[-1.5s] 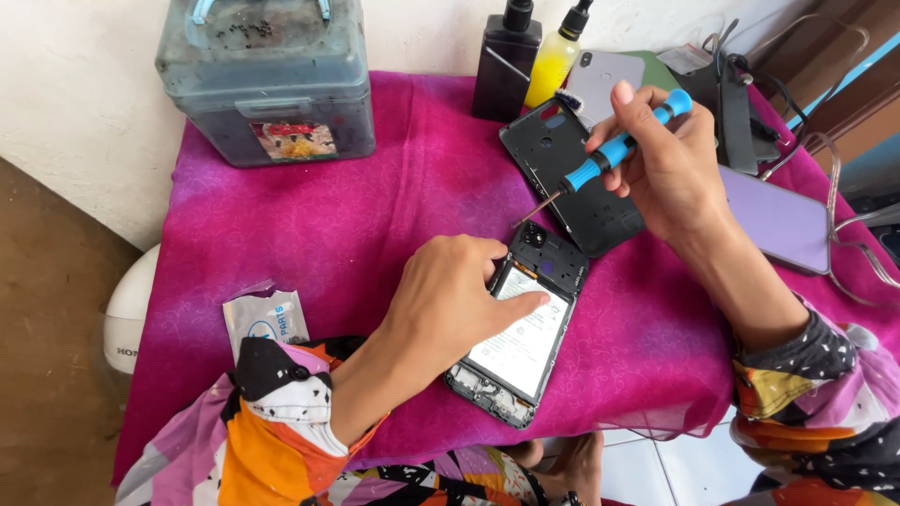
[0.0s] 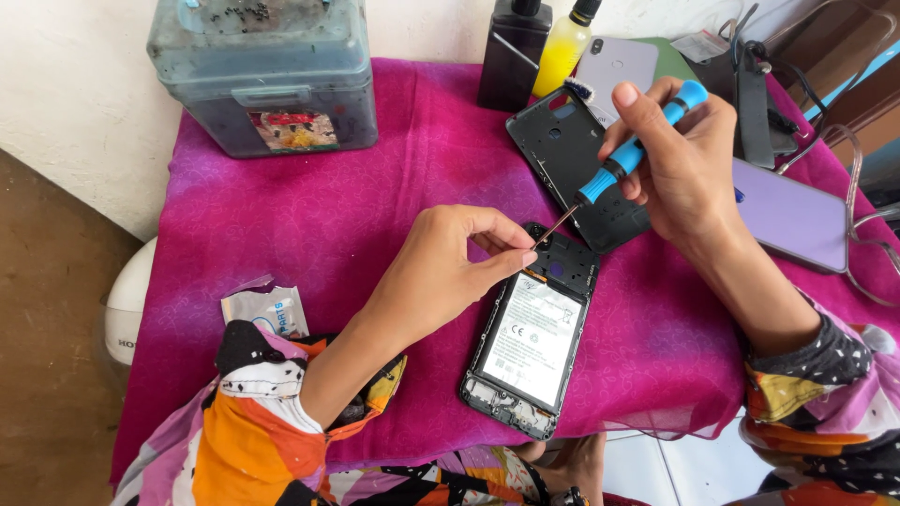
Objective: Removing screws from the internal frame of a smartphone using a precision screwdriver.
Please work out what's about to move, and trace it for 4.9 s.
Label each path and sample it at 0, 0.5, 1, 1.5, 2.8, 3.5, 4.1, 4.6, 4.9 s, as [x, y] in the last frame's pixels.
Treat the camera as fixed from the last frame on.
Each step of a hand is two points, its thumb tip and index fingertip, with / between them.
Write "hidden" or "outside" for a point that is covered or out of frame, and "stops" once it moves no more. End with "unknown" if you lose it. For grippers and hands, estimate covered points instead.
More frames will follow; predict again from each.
opened smartphone with white battery: [530, 332] [530, 332] [530, 332] [524, 317] [530, 287] stops
blue precision screwdriver: [624, 157] [642, 188] [667, 173] [694, 144] [720, 178] [682, 180] [675, 187] [648, 207] [637, 219]
left hand: [531, 254]/[533, 251] [522, 253]/[526, 250] [552, 282]/[507, 262] [548, 318]/[517, 266] [537, 242]/[545, 245] stops
right hand: [621, 84]/[641, 133] [625, 172]/[648, 164] [685, 129]/[693, 140] [749, 69]/[732, 96] [730, 184]/[751, 149] [678, 187]/[711, 153] [665, 201]/[693, 162] [591, 229]/[650, 189] [540, 231]/[646, 183]

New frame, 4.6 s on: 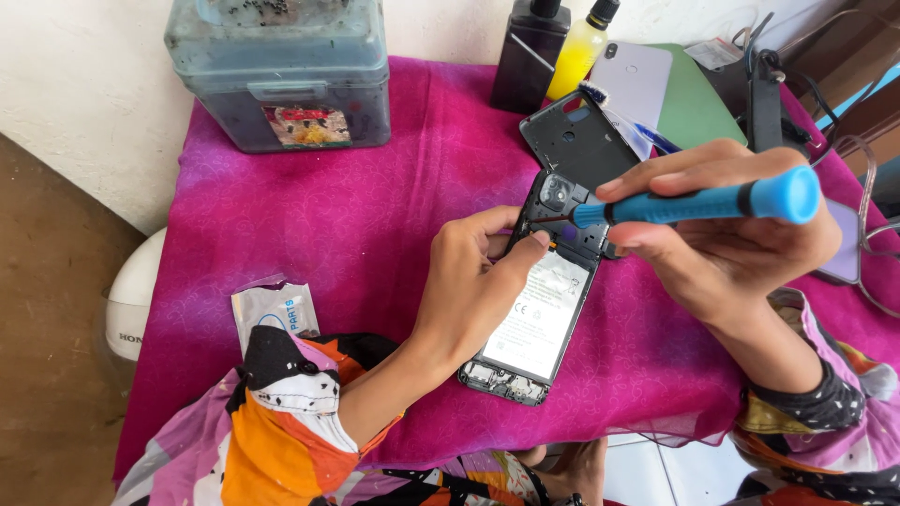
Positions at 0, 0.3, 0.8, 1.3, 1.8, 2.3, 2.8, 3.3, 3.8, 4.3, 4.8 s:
blue precision screwdriver: [668, 208] [659, 219] [660, 170] [644, 162] [639, 185] [649, 173] [637, 163] [638, 189] [630, 176] [634, 187] [635, 189]
right hand: [609, 228]/[671, 190] [558, 229]/[669, 183] [762, 155]/[642, 176] [651, 183]/[757, 16] [658, 189]/[717, 161] [637, 169]/[677, 148] [643, 157]/[722, 137] [644, 207]/[733, 158] [646, 176]/[662, 155] [629, 192]/[668, 163] [622, 199]/[716, 181]

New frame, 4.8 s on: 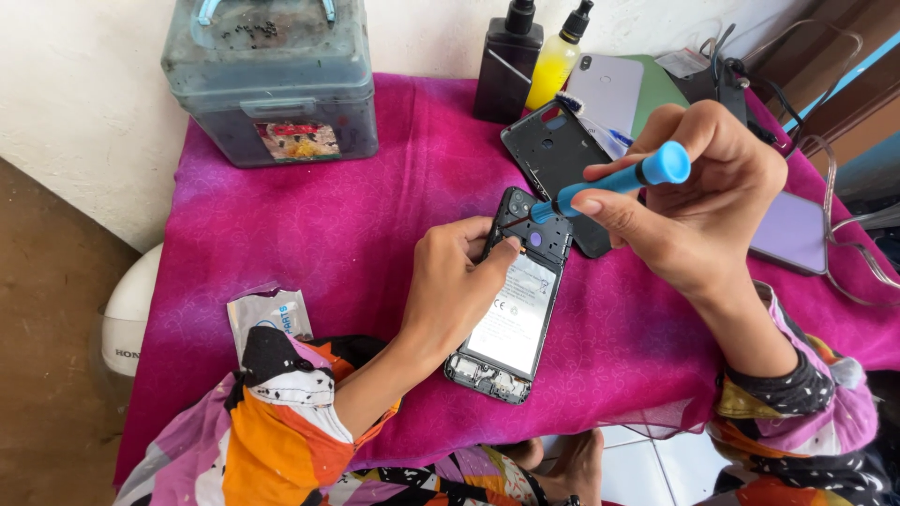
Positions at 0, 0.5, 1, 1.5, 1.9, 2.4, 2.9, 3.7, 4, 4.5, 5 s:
opened smartphone with white battery: [510, 295] [512, 296] [513, 296] [511, 297] [512, 297] [513, 296] [514, 297] [528, 271] [535, 272] [490, 258] [481, 252]
blue precision screwdriver: [593, 191] [600, 186] [596, 180] [594, 191] [595, 191] [597, 194] [603, 196] [597, 159] [625, 160] [610, 159] [595, 175]
left hand: [513, 242]/[523, 252] [518, 245]/[521, 260] [515, 244]/[524, 255] [517, 243]/[527, 252] [515, 244]/[526, 254] [517, 244]/[525, 258] [519, 244]/[527, 255] [520, 225]/[528, 220] [532, 229]/[537, 228] [479, 213]/[490, 209] [466, 206]/[477, 203]
right hand: [583, 201]/[665, 181] [581, 191]/[624, 144] [612, 182]/[608, 152] [601, 194]/[614, 169] [594, 196]/[626, 169] [584, 202]/[653, 180] [583, 220]/[656, 182] [558, 200]/[553, 188] [556, 207]/[586, 195] [572, 163]/[574, 165] [560, 200]/[564, 190]

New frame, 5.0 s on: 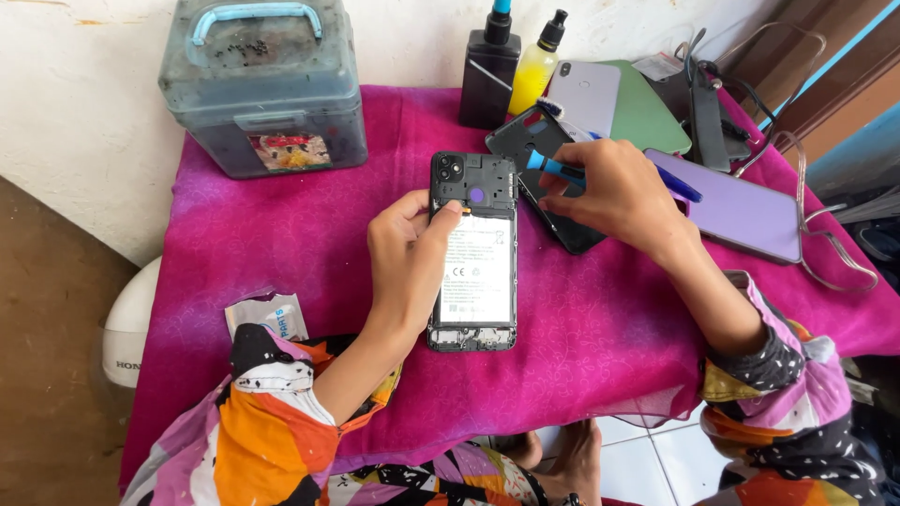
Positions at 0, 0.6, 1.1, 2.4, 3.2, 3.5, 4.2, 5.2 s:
opened smartphone with white battery: [472, 252] [472, 252] [469, 253] [445, 241] [450, 242] [449, 241] [453, 244] [477, 245]
blue precision screwdriver: [579, 176] [587, 170] [612, 161] [588, 137] [589, 140] [584, 140] [581, 144] [600, 138]
left hand: [456, 208]/[467, 205] [456, 209]/[467, 205] [457, 209]/[468, 206] [423, 197]/[433, 192] [428, 197]/[441, 196] [429, 197]/[441, 198] [434, 199]/[442, 199] [468, 203]/[476, 195]
right hand: [547, 200]/[551, 191] [559, 180]/[573, 165] [590, 169]/[598, 157] [567, 128]/[559, 146] [593, 93]/[597, 120] [586, 94]/[590, 120] [583, 102]/[587, 121] [613, 120]/[604, 123]

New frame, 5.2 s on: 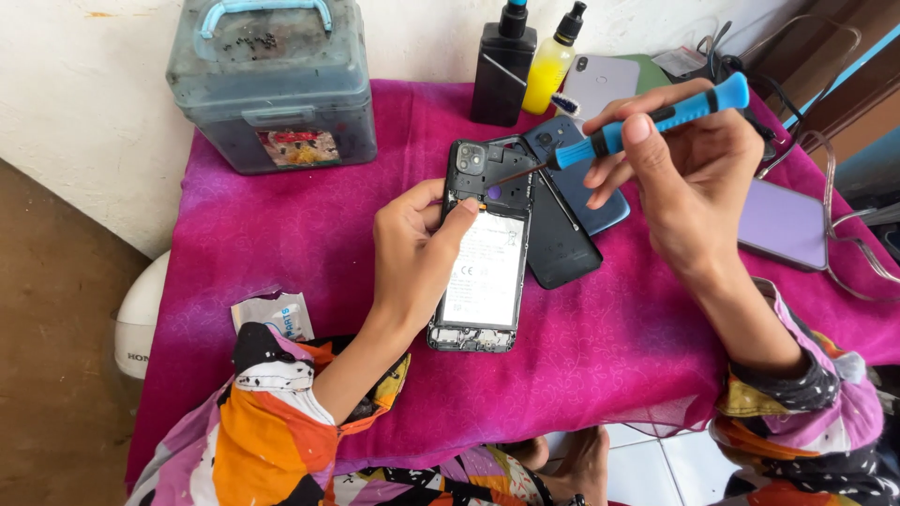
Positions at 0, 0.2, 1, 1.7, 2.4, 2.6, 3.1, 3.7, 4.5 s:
blue precision screwdriver: [613, 138] [612, 143] [609, 143] [609, 140] [607, 141] [605, 142] [604, 144] [603, 150] [616, 156]
right hand: [628, 119]/[618, 121] [626, 122]/[617, 126] [612, 131]/[605, 130] [609, 129]/[608, 132] [609, 131]/[607, 132] [607, 130]/[605, 136] [603, 136]/[600, 138] [603, 143]/[600, 135] [618, 151]/[615, 136]

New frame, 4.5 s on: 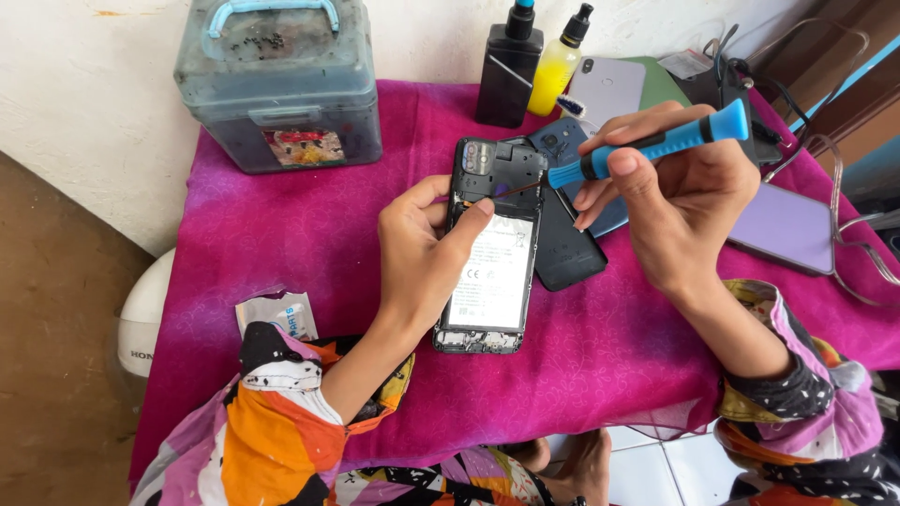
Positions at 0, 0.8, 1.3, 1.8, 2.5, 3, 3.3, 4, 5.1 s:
opened smartphone with white battery: [489, 246] [492, 247] [494, 247] [495, 246] [493, 246] [497, 249] [487, 260] [466, 320] [465, 335]
blue precision screwdriver: [619, 157] [620, 173] [619, 175] [619, 170] [624, 173] [635, 164] [621, 137] [553, 167] [557, 166]
left hand: [488, 205]/[485, 197] [494, 210]/[490, 193] [492, 209]/[492, 188] [489, 204]/[493, 188] [489, 206]/[491, 187] [488, 209]/[497, 189] [477, 216]/[483, 186] [438, 268]/[411, 285] [417, 290]/[421, 236]
right hand: [621, 153]/[618, 137] [615, 175]/[626, 152] [610, 180]/[620, 156] [615, 169]/[623, 150] [622, 170]/[627, 151] [636, 155]/[635, 143] [640, 110]/[621, 120] [562, 137]/[550, 157] [571, 131]/[551, 153]

